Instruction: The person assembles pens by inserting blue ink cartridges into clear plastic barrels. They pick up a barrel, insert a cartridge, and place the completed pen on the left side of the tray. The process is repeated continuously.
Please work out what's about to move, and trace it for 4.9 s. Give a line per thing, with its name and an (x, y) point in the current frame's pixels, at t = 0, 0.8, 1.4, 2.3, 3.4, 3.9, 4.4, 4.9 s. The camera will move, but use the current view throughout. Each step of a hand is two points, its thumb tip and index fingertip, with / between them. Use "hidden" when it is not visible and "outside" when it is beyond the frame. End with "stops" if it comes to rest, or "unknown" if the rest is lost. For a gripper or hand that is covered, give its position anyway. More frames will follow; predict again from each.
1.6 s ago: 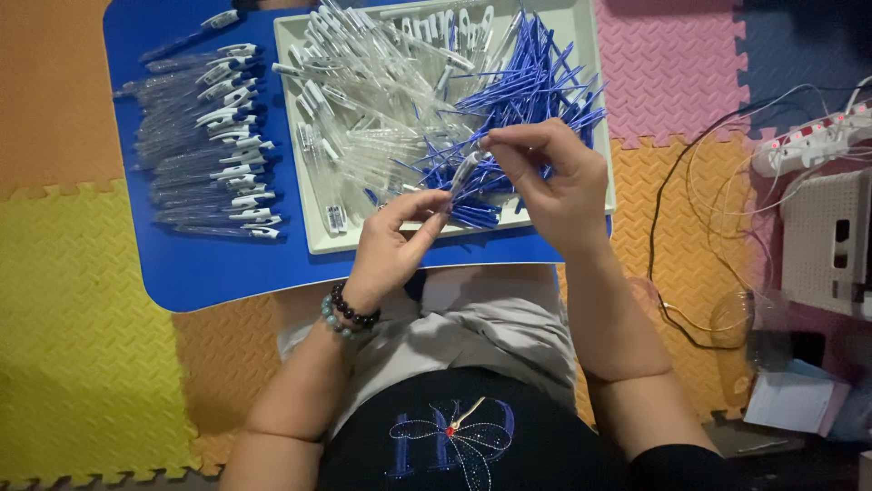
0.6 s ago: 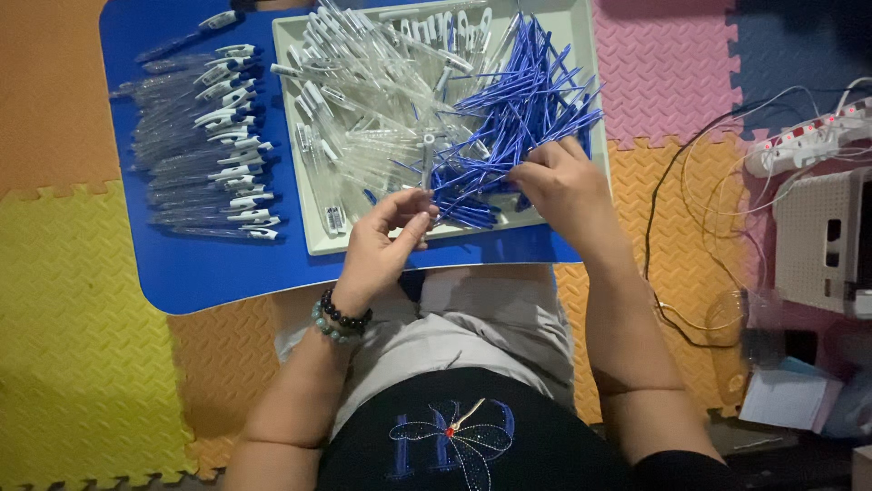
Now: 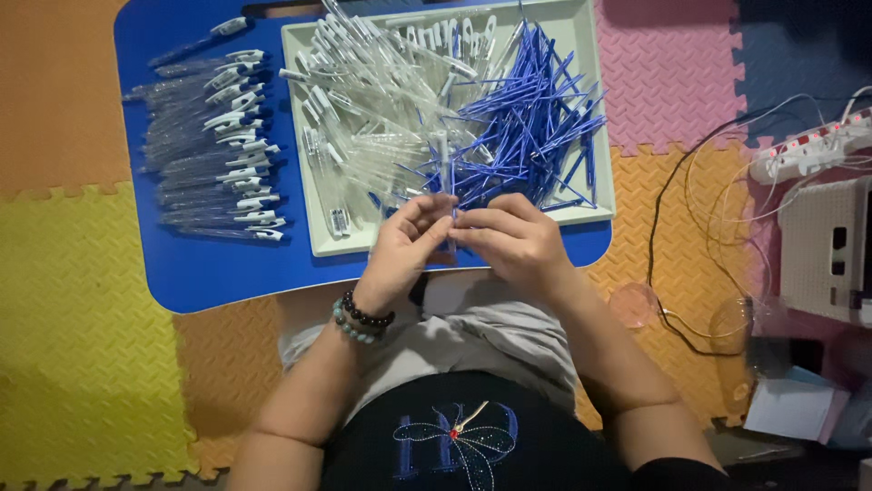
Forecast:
clear pen barrel with white clip: (444, 177) (473, 214) (475, 214) (424, 189) (430, 192) (452, 187) (464, 213) (467, 215)
blue ink cartridge: (452, 211) (586, 129) (507, 168) hidden hidden hidden hidden hidden
short dark blue pen plunger: hidden hidden hidden (561, 206) (560, 215) (477, 213) (520, 148) (505, 157)
left hand: (448, 218)/(452, 197) (459, 246)/(469, 226) (458, 239)/(471, 220) (428, 218)/(434, 196) (435, 223)/(438, 202) (459, 221)/(459, 206) (455, 233)/(460, 214) (453, 236)/(465, 213)
right hand: (459, 233)/(454, 236) (598, 120)/(629, 95) (510, 151)/(523, 124) (567, 157)/(568, 155) (568, 215)/(572, 209) (485, 215)/(480, 208) (512, 162)/(536, 124) (497, 164)/(520, 137)

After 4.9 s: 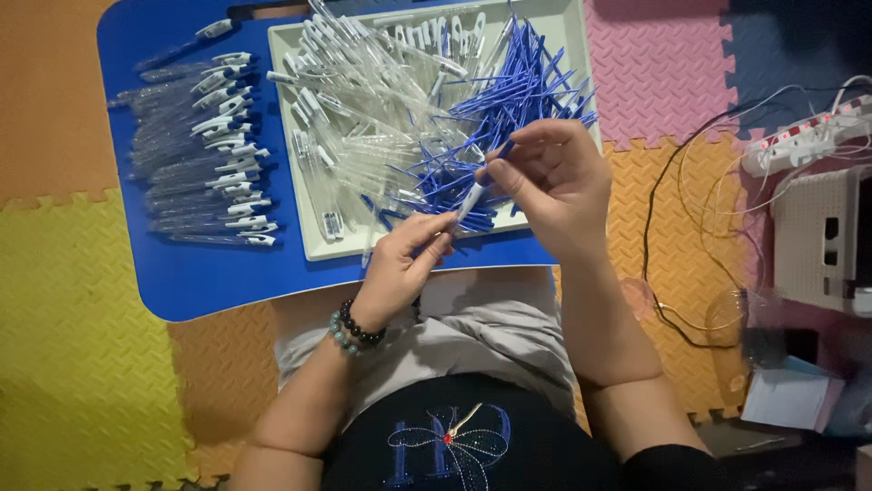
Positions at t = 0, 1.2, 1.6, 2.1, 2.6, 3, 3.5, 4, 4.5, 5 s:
clear pen barrel with white clip: (461, 215) (462, 211) (463, 209) (460, 204) (378, 208) (208, 189) (215, 191) hidden hidden hidden
clear pen barrel with white clip: hidden hidden hidden hidden (369, 232) (369, 232) (369, 232) (369, 232) (369, 227) (315, 227)
left hand: (447, 237)/(459, 214) (445, 236)/(457, 214) (448, 232)/(458, 209) (445, 227)/(456, 205) (371, 223)/(381, 201) (175, 208)/(179, 197) (186, 217)/(188, 192) (298, 220)/(297, 200) (380, 239)/(367, 212) (308, 224)/(297, 218)
right hand: (488, 165)/(511, 137) (496, 158)/(514, 134) (504, 147)/(510, 143) (495, 162)/(492, 162) (499, 161)/(497, 138) (544, 151)/(542, 140) (532, 186)/(537, 187) (508, 201)/(507, 196) (486, 197)/(483, 191) (491, 193)/(492, 187)

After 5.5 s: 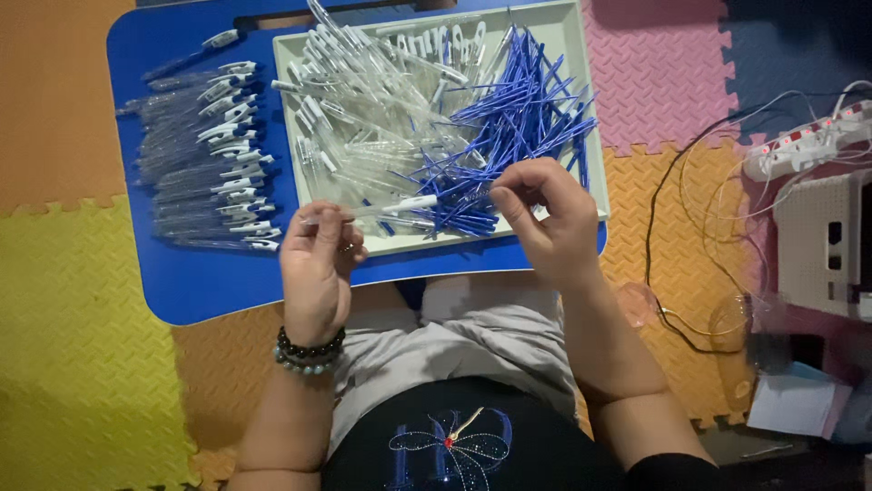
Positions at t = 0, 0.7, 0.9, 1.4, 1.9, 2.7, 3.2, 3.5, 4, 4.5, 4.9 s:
clear pen barrel with white clip: (375, 210) (400, 213) (415, 211) (416, 200) (402, 190) (408, 208) (410, 210) (412, 209) (431, 217) (429, 208) (391, 187)
left hand: (327, 209)/(331, 207) (357, 212)/(360, 214) (378, 220)/(376, 219) (416, 222)/(418, 205) (417, 223)/(401, 206) (403, 222)/(407, 207) (399, 222)/(404, 208) (400, 221)/(404, 208) (414, 229)/(423, 216) (416, 226)/(422, 208) (402, 213)/(395, 196)
right hand: (500, 185)/(497, 184) (480, 188)/(479, 188) (483, 183)/(482, 182) (516, 152)/(513, 150) (489, 181)/(491, 175) (510, 165)/(505, 169) (514, 164)/(507, 171) (515, 165)/(506, 178) (497, 182)/(512, 137) (500, 175)/(497, 154) (489, 206)/(493, 205)

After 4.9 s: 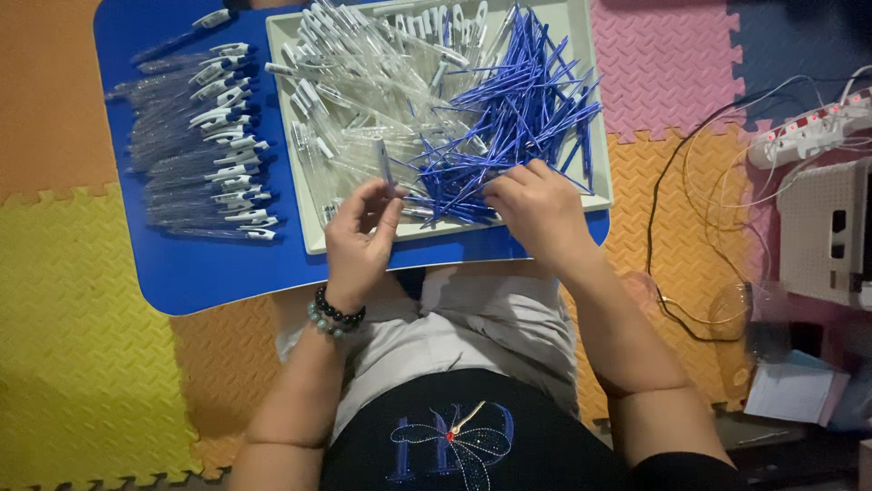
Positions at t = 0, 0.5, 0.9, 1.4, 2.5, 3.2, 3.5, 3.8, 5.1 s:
clear pen barrel with white clip: (387, 175) (374, 172) (429, 190) (434, 198) (441, 194) (446, 198) (448, 192) (446, 191) (444, 213)
left hand: (399, 202)/(391, 184) (391, 202)/(380, 183) (419, 218)/(420, 197) (424, 221)/(429, 201) (423, 224)/(432, 203) (430, 230)/(439, 207) (433, 229)/(438, 201) (428, 227)/(435, 200) (424, 239)/(436, 214)
right hand: (488, 195)/(492, 193) (433, 210)/(432, 211) (474, 146)/(479, 123) (492, 130)/(497, 114) (489, 134)/(481, 116) (484, 130)/(478, 110) (480, 139)/(482, 121) (485, 131)/(477, 120) (479, 158)/(467, 154)

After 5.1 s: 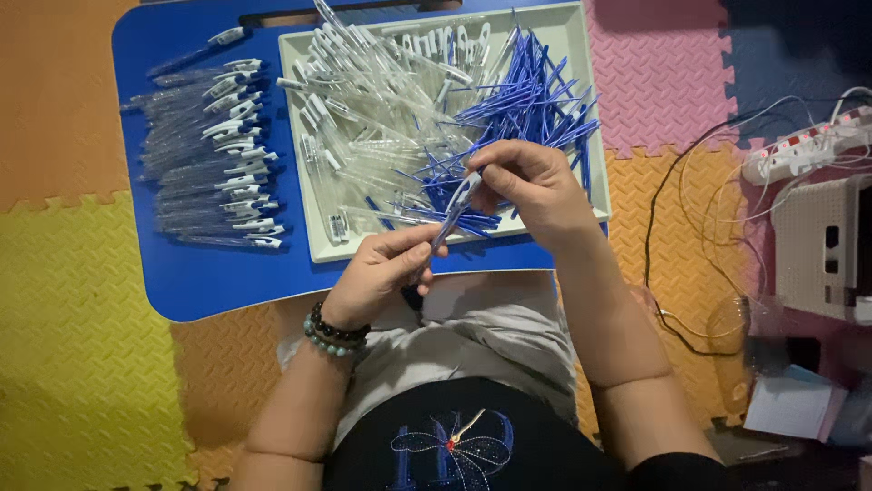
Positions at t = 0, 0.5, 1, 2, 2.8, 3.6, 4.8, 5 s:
clear pen barrel with white clip: (448, 222) (451, 216) (245, 201) (217, 186) hidden hidden hidden hidden
clear pen barrel with white clip: hidden hidden hidden hidden hidden hidden (394, 171) (428, 208)
left hand: (429, 247)/(441, 223) (434, 246)/(443, 220) (230, 218)/(246, 196) (183, 207)/(186, 183) (256, 206)/(272, 192) (389, 219)/(399, 210) (386, 182)/(391, 163) (425, 213)/(430, 196)
right hand: (483, 169)/(473, 165) (484, 169)/(479, 166) (507, 161)/(505, 134) (548, 210)/(548, 208) (535, 197)/(532, 191) (541, 197)/(541, 193) (476, 213)/(473, 205) (493, 186)/(488, 185)

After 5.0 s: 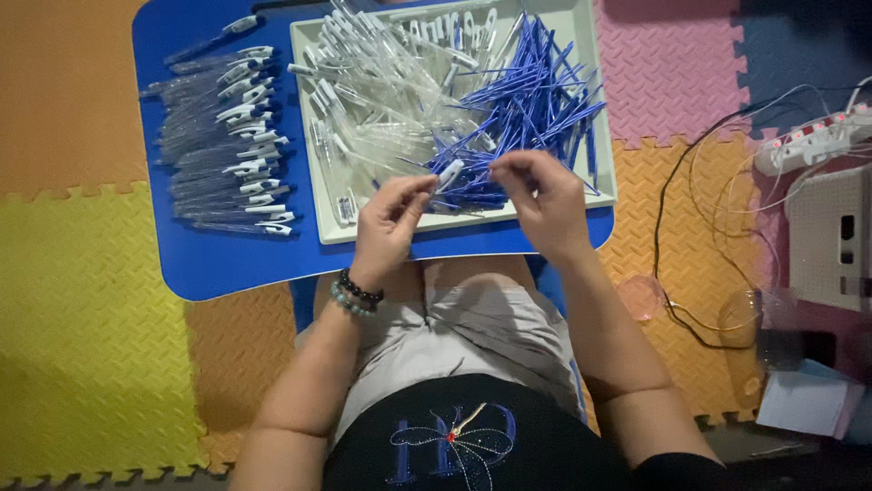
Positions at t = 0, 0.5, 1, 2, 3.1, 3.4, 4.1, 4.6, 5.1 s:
clear pen barrel with white clip: (433, 191) (444, 192) (443, 172) (425, 157) (438, 176) (442, 176) (437, 169) stops
blue ink cartridge: hidden hidden hidden hidden (494, 130) (487, 126) (463, 125) hidden hidden
left hand: (430, 196)/(435, 178) (443, 198)/(447, 181) (441, 189)/(441, 162) (422, 182)/(422, 161) (436, 193)/(439, 172) (437, 191)/(442, 175) (436, 187)/(438, 168) stops
right hand: (497, 167)/(492, 166) (487, 157)/(485, 161) (579, 123)/(578, 113) (560, 152)/(553, 142) (529, 125)/(513, 126) (511, 111)/(504, 114) (464, 116)/(462, 100) (614, 117)/(619, 120) (576, 160)/(583, 145)

